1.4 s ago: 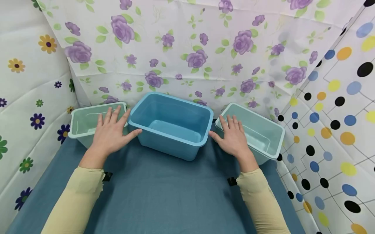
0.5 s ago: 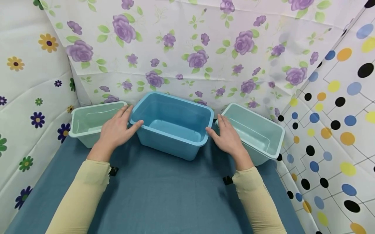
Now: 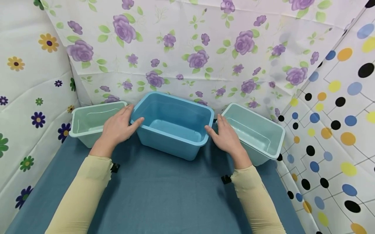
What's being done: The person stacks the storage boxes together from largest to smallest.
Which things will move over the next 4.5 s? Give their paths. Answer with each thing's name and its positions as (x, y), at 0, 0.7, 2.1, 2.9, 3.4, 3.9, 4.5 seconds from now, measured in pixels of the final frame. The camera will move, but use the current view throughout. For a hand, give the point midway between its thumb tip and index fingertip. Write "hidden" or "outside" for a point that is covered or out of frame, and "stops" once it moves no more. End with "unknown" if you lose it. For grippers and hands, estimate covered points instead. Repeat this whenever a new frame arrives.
left hand: (137, 112) (140, 109) (142, 109) (143, 105) (143, 102) stops

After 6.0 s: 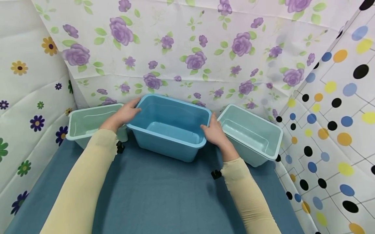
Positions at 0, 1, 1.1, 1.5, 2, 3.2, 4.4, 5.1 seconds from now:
large blue plastic storage box: (169, 127) (168, 129) (167, 128) (167, 130) (168, 131) (171, 135) (173, 142) (175, 145)
left hand: (140, 102) (136, 105) (135, 106) (134, 107) (133, 109) (133, 115) (133, 125) unknown
right hand: (206, 118) (204, 117) (204, 117) (204, 117) (204, 118) (208, 120) (209, 125) (212, 127)

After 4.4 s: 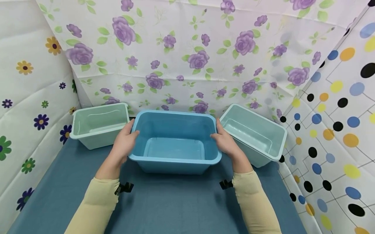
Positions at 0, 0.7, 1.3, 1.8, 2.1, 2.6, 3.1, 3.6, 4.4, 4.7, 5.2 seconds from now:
large blue plastic storage box: (175, 142) (177, 145) (177, 148) (178, 150) (178, 150) stops
right hand: (212, 124) (214, 127) (214, 129) (215, 130) (215, 131) stops

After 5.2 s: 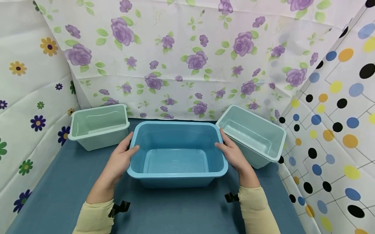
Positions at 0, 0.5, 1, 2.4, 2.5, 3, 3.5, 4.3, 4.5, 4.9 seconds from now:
left hand: (135, 138) (135, 138) (134, 138) (138, 127) (138, 126) (142, 120) (155, 117) (158, 114) (159, 112) (164, 108)
right hand: (215, 134) (216, 134) (216, 135) (220, 133) (221, 133) (223, 132) (226, 131) (233, 132) (236, 132) (239, 132)

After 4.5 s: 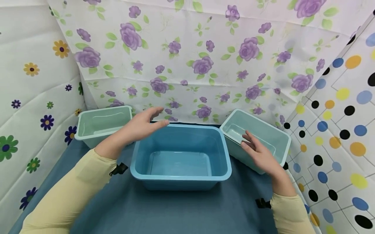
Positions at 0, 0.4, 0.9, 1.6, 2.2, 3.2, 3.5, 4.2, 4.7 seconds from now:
left hand: (164, 115) (169, 110) (179, 107) (188, 111) (196, 113) (205, 114) (207, 115) (209, 118) (215, 121)
right hand: (240, 136) (243, 136) (245, 136) (249, 137) (255, 138) (262, 141) (264, 142) stops

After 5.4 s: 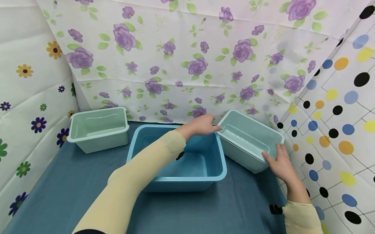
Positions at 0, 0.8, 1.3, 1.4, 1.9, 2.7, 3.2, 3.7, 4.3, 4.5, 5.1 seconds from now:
left hand: (216, 123) (218, 123) (220, 123) (219, 124) (221, 128) (221, 129) (220, 129) (220, 127) stops

